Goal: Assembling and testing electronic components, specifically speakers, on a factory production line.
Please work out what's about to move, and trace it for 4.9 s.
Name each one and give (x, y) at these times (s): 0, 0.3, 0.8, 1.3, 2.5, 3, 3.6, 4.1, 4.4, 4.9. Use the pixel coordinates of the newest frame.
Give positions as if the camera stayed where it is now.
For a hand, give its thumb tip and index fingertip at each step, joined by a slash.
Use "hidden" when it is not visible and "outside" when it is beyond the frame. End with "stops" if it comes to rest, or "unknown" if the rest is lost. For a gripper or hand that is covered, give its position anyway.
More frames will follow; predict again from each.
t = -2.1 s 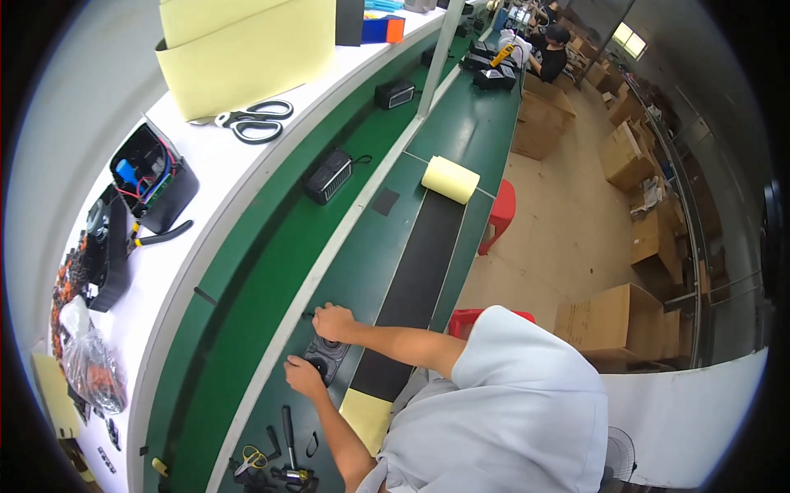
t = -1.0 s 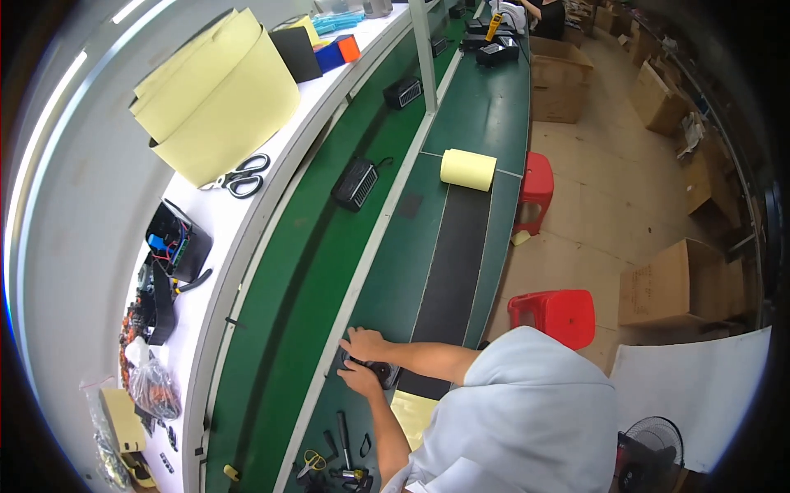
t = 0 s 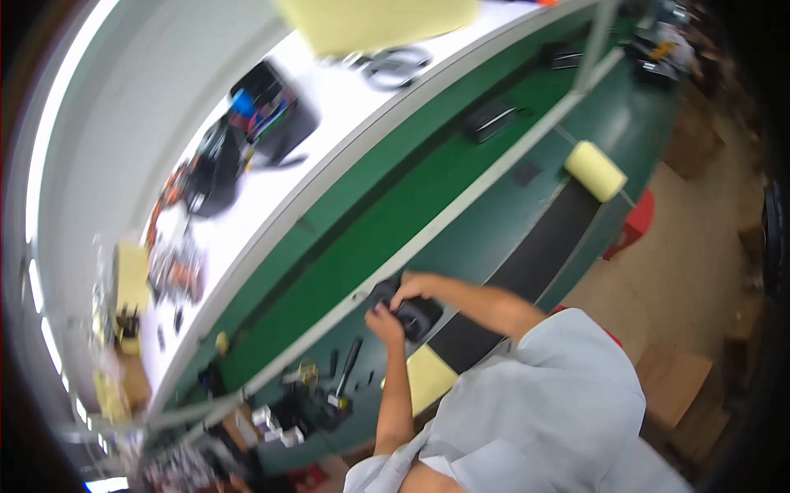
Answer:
black portable speaker: (407, 308) (384, 218) (393, 212) (403, 213) stops
black speaker with two wired housing halves: (211, 378) (211, 378) (211, 378) (211, 378) (211, 378) (211, 378) (227, 386) (236, 366) stops
left hand: (379, 309)/(375, 311) (401, 365)/(395, 363) (435, 375)/(426, 378) (434, 371)/(420, 377) (435, 366)/(429, 371) (322, 465)/(325, 466) (311, 465)/(312, 471) (310, 465)/(308, 471) stops
right hand: (393, 311)/(401, 300) (387, 240)/(367, 215) (402, 246)/(390, 233) (467, 369)/(449, 374) (475, 277)/(470, 284) (345, 330)/(349, 328) (224, 384)/(220, 380) (223, 376)/(221, 369) (233, 370)/(230, 361) (234, 366)/(231, 358)

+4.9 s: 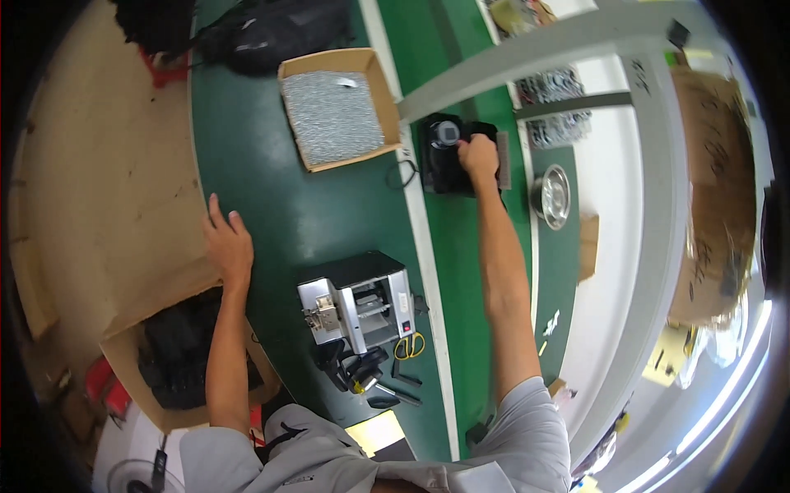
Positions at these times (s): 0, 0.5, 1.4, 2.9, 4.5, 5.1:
black speaker with two wired housing halves: (460, 155) (473, 346) (440, 441) (446, 442) (442, 432) (442, 432)
left hand: (231, 213)/(212, 196) (215, 191)/(197, 176) (372, 453)/(376, 446) (436, 420)/(450, 415) (419, 429)/(433, 422) (420, 430)/(434, 423)
right hand: (459, 142)/(470, 143) (458, 346)/(464, 344) (437, 438)/(439, 435) (452, 442)/(451, 433) (428, 429)/(453, 424) (427, 428)/(453, 425)

